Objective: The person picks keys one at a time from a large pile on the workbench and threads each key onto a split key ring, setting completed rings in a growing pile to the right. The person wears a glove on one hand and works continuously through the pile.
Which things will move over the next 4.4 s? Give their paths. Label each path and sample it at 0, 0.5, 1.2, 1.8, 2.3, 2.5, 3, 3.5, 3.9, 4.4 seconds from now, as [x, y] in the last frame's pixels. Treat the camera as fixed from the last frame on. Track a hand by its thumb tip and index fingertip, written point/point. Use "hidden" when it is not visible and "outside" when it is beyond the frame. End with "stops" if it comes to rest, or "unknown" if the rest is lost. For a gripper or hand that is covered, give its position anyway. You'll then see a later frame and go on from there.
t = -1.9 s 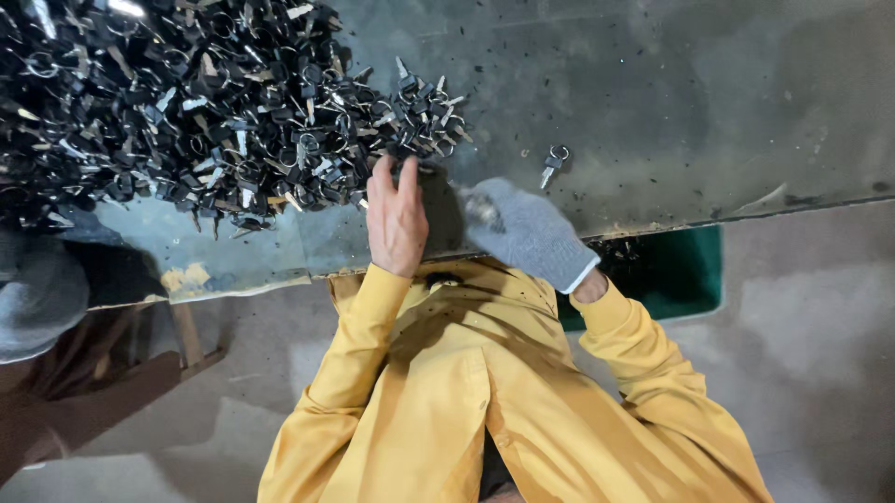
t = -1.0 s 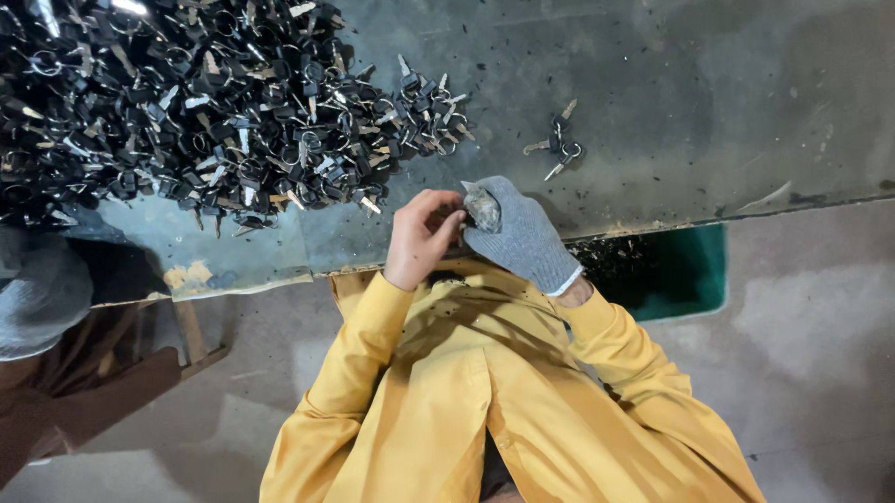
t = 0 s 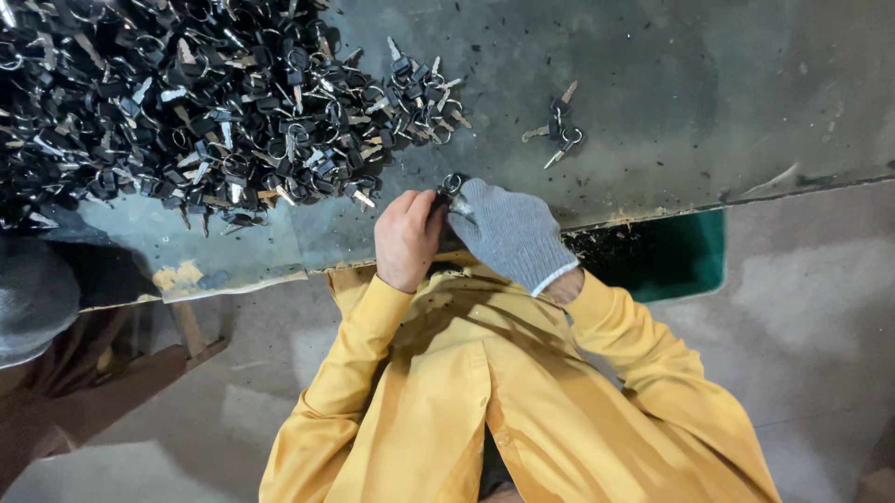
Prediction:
small trimming knife with wrapped handle: [460, 205] [469, 206] [462, 221] [465, 218] [468, 216] [471, 217] [485, 203] [506, 191] [483, 201] [470, 198]
black-headed keys on a ring: [449, 189] [447, 191] [451, 189] [454, 186] [446, 194] [460, 199] [461, 200] [464, 203] [462, 185] [458, 184]
left hand: [440, 207]/[433, 196] [439, 211]/[435, 200] [442, 215]/[439, 191] [445, 211]/[445, 188] [447, 203]/[445, 175] [453, 219]/[454, 189] [460, 221]/[458, 185] [460, 217]/[466, 195] [450, 206]/[448, 192] [446, 207]/[448, 194]
right hand: [454, 216]/[472, 199] [461, 215]/[481, 201] [464, 221]/[477, 208] [458, 218]/[466, 202] [461, 229]/[467, 202] [457, 230]/[464, 207] [470, 219]/[476, 208] [490, 213]/[494, 183] [471, 213]/[492, 197] [471, 202]/[486, 194]

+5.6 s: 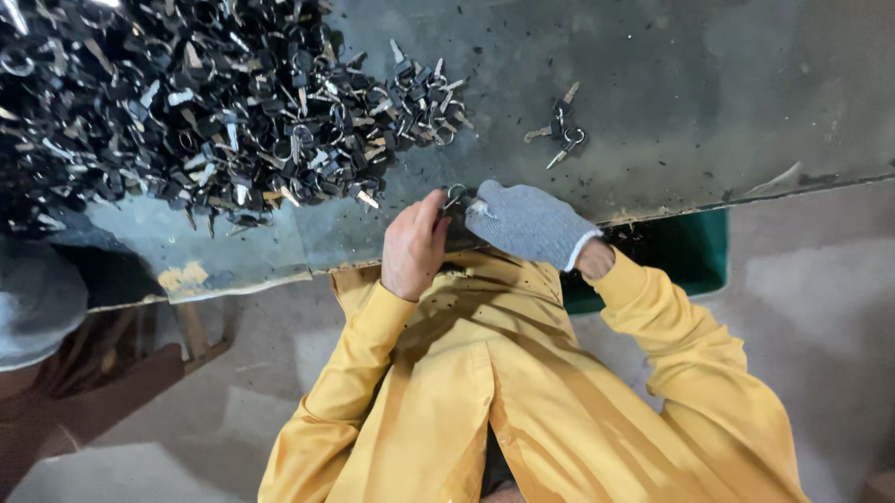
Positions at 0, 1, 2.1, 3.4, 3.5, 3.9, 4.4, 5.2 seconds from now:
small trimming knife with wrapped handle: [478, 208] [471, 210] [461, 206] [442, 208] [465, 203] [498, 138] [422, 171] [492, 199]
black-headed keys on a ring: [453, 197] [450, 193] [452, 200] [591, 134] stops
black-headed keys on a ring: hidden hidden hidden [452, 128] [452, 128] [452, 128] [399, 185] [459, 206]
left hand: [444, 220]/[445, 198] [440, 223]/[440, 202] [444, 222]/[446, 212] [368, 176]/[372, 153] [364, 185]/[370, 160] [393, 196]/[390, 162] [395, 203]/[391, 189] [443, 218]/[455, 188]
right hand: [472, 214]/[491, 204] [463, 221]/[484, 210] [461, 214]/[477, 202] [442, 233]/[442, 196] [465, 226]/[463, 191] [483, 147]/[496, 101] [414, 185]/[417, 149] [478, 219]/[487, 174]

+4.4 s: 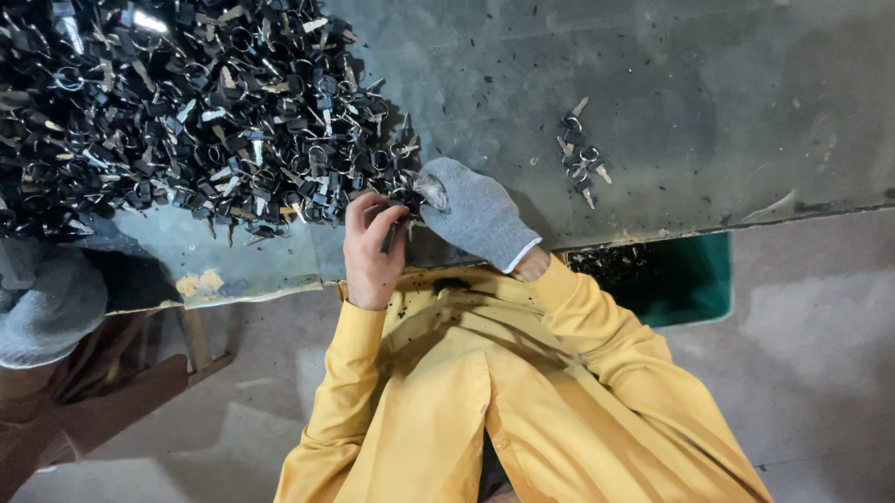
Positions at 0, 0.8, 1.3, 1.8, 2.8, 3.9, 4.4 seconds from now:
small trimming knife with wrapped handle: [431, 191] [496, 220] [497, 219] [505, 212] [502, 213] [489, 219] [485, 224]
black-headed keys on a ring: [408, 204] [465, 226] [467, 232] [477, 235] [491, 203] [481, 204] [480, 201]
left hand: [404, 221]/[401, 208] [449, 236]/[462, 208] [477, 236]/[478, 220] [475, 237]/[480, 227] [464, 229]/[478, 201] [464, 224]/[463, 213] [459, 232]/[463, 215]
right hand: [423, 205]/[427, 171] [483, 238]/[493, 196] [481, 243]/[492, 202] [494, 245]/[488, 202] [501, 224]/[513, 208] [489, 225]/[504, 214] [483, 223]/[496, 219]

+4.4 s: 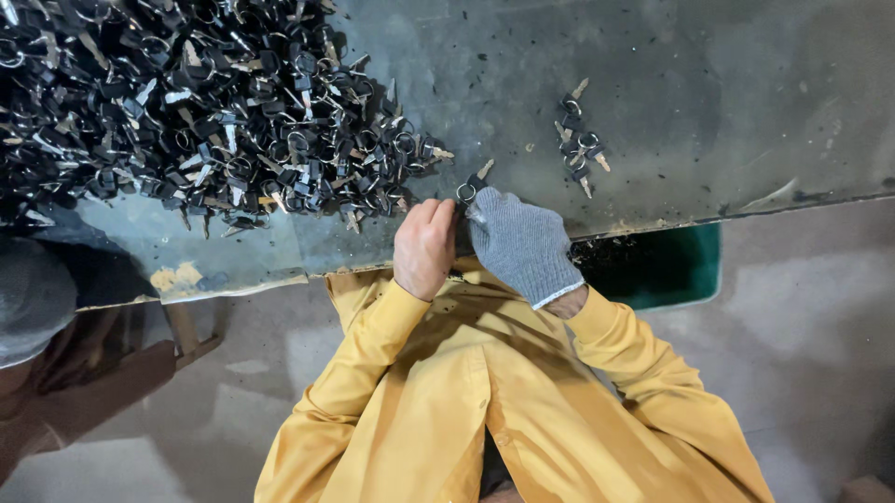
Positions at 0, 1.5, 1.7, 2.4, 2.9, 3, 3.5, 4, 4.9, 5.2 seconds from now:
small trimming knife with wrapped handle: [474, 214] [483, 218] [504, 195] [480, 207] [480, 217] [479, 217] [474, 217] [475, 213] [482, 219] [482, 216]
left hand: [448, 221]/[452, 204] [468, 212]/[472, 181] [468, 219]/[478, 185] [452, 215]/[453, 201] [455, 209]/[454, 185] [456, 212]/[461, 186] [456, 209]/[457, 182] [454, 210]/[454, 182] [461, 214]/[464, 185] [460, 217]/[455, 187]
right hand: [473, 214]/[486, 209] [470, 227]/[481, 206] [480, 210]/[499, 181] [476, 212]/[495, 204] [474, 219]/[493, 207] [474, 223]/[488, 209] [468, 222]/[485, 208] [471, 220]/[488, 207] [473, 232]/[489, 215] [470, 228]/[487, 211]

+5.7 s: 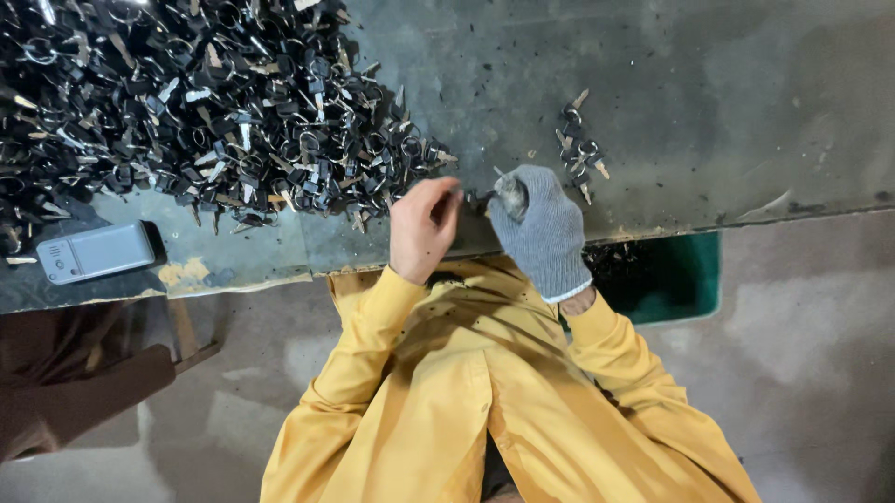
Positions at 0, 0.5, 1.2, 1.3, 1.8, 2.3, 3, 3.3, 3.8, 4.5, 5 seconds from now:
small trimming knife with wrapped handle: [510, 194] [514, 201] [491, 193] [488, 212] [487, 215] [485, 218] [481, 219] [483, 227] [495, 211] [478, 220] [465, 220]
black-headed keys on a ring: [478, 198] [531, 152] [543, 165] stops
black-headed keys on a ring: [429, 159] [447, 199] [475, 190] [473, 192] [473, 193] [472, 195] [470, 196] [467, 207] [468, 212] [461, 201] [462, 197]
left hand: [460, 192]/[457, 178] [443, 209]/[440, 186] [457, 220]/[459, 203] [455, 216]/[452, 204] [452, 221]/[453, 212] [453, 222]/[453, 208] [452, 216]/[456, 187] [458, 220]/[465, 194] [454, 228]/[465, 206] [454, 222]/[445, 207] [443, 229]/[446, 216]
right hand: [490, 204]/[513, 178] [494, 214]/[510, 177] [487, 210]/[502, 190] [480, 226]/[500, 210] [477, 222]/[491, 214] [474, 224]/[496, 213] [474, 224]/[494, 212] [469, 235]/[481, 211] [467, 232]/[494, 194] [468, 233]/[485, 216] [467, 224]/[480, 216]

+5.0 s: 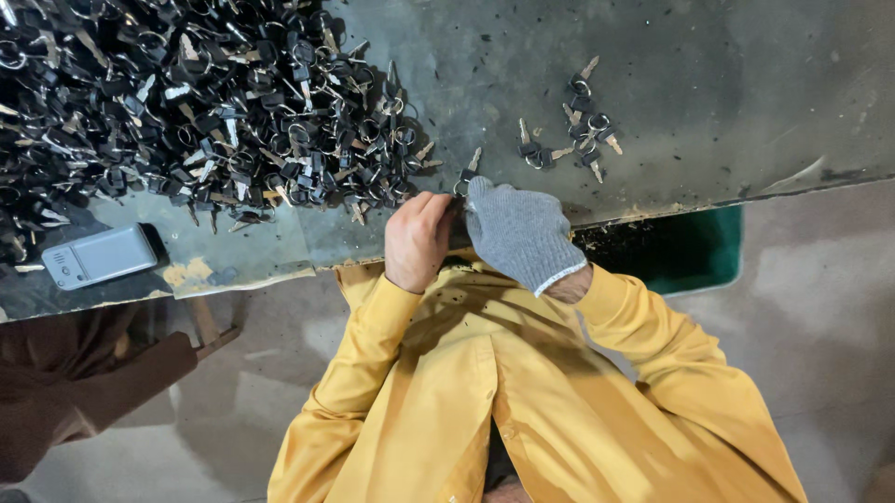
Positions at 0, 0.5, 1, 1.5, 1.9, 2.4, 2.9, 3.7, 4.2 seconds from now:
small trimming knife with wrapped handle: [468, 205] [475, 200] [467, 207] [474, 208] [469, 200] [478, 212] [498, 175] [481, 203] [463, 198]
black-headed keys on a ring: [464, 182] [463, 183] [465, 184] [465, 186] [461, 183] [465, 179] [510, 136] [552, 117] [552, 117]
black-headed keys on a ring: hidden hidden hidden hidden hidden hidden [404, 191] [459, 186] [455, 185]
left hand: [446, 215]/[449, 202] [447, 211]/[434, 185] [443, 213]/[444, 204] [446, 216]/[451, 202] [449, 212]/[444, 191] [451, 209]/[454, 184] [408, 198]/[399, 174] [446, 205]/[441, 193] [445, 212]/[445, 202]
right hand: [471, 209]/[484, 200] [468, 209]/[490, 193] [468, 215]/[480, 201] [472, 214]/[483, 199] [468, 209]/[484, 194] [476, 218]/[491, 199] [487, 184]/[498, 168] [469, 216]/[487, 195] [470, 206]/[482, 193]

